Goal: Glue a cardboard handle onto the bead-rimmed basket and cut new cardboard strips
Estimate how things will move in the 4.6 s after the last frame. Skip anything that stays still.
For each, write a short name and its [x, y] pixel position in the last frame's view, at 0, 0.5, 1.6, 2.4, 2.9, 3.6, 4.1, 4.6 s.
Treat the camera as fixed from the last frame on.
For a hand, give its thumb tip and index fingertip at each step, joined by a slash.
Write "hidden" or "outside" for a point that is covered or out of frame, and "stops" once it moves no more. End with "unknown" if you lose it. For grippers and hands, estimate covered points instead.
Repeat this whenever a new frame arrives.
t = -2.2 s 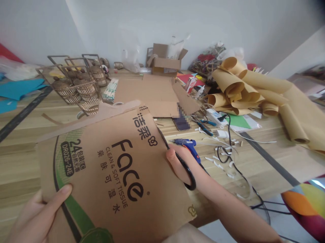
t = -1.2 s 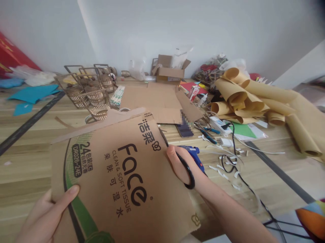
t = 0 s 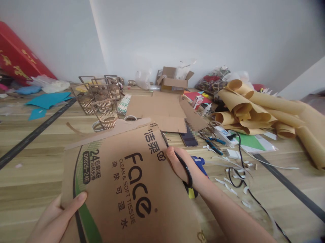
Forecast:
printed cardboard sheet: [130, 186] [132, 187] [131, 187] [126, 184] [90, 168] [140, 92] [153, 148] [142, 159]
black scissors: [178, 160] [175, 153] [173, 147] [174, 145] [172, 122] hidden hidden [170, 126]
left hand: [94, 196]/[84, 191] [96, 204]/[87, 190] [96, 200]/[87, 190] [89, 196]/[82, 186] [70, 194]/[73, 186] [103, 161]/[107, 156] [105, 183]/[104, 177] [94, 174]/[94, 156]
right hand: [165, 144]/[168, 162] [165, 139]/[166, 158] [161, 133]/[160, 152] [165, 129]/[166, 148] [166, 125]/[174, 122] [186, 130]/[177, 132] [177, 166]/[165, 159] [180, 155]/[172, 156]

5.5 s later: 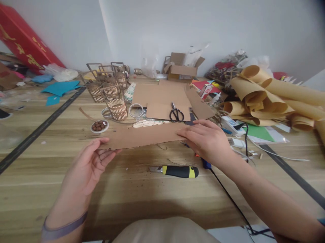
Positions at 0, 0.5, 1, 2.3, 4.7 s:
printed cardboard sheet: [145, 136] [148, 141] [149, 144] [156, 144] hidden
strip of brown packing tape: [121, 106] [121, 106] [121, 106] [119, 135] [92, 126]
left hand: [103, 142]/[104, 139] [116, 161]/[114, 153] [117, 165]/[107, 151] [134, 136]/[139, 136] [89, 123]/[88, 124]
right hand: [184, 135]/[177, 135] [180, 167]/[174, 160] [186, 179]/[181, 173] [167, 165]/[151, 153] unknown

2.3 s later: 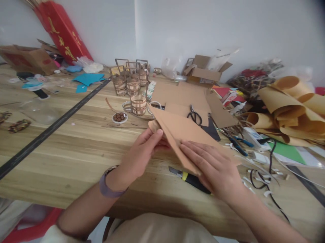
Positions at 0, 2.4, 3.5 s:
printed cardboard sheet: [187, 140] hidden [222, 123]
strip of brown packing tape: [153, 126] [119, 116] hidden
left hand: [169, 128]/[169, 131] [117, 112]/[117, 112] [148, 100]/[147, 106]

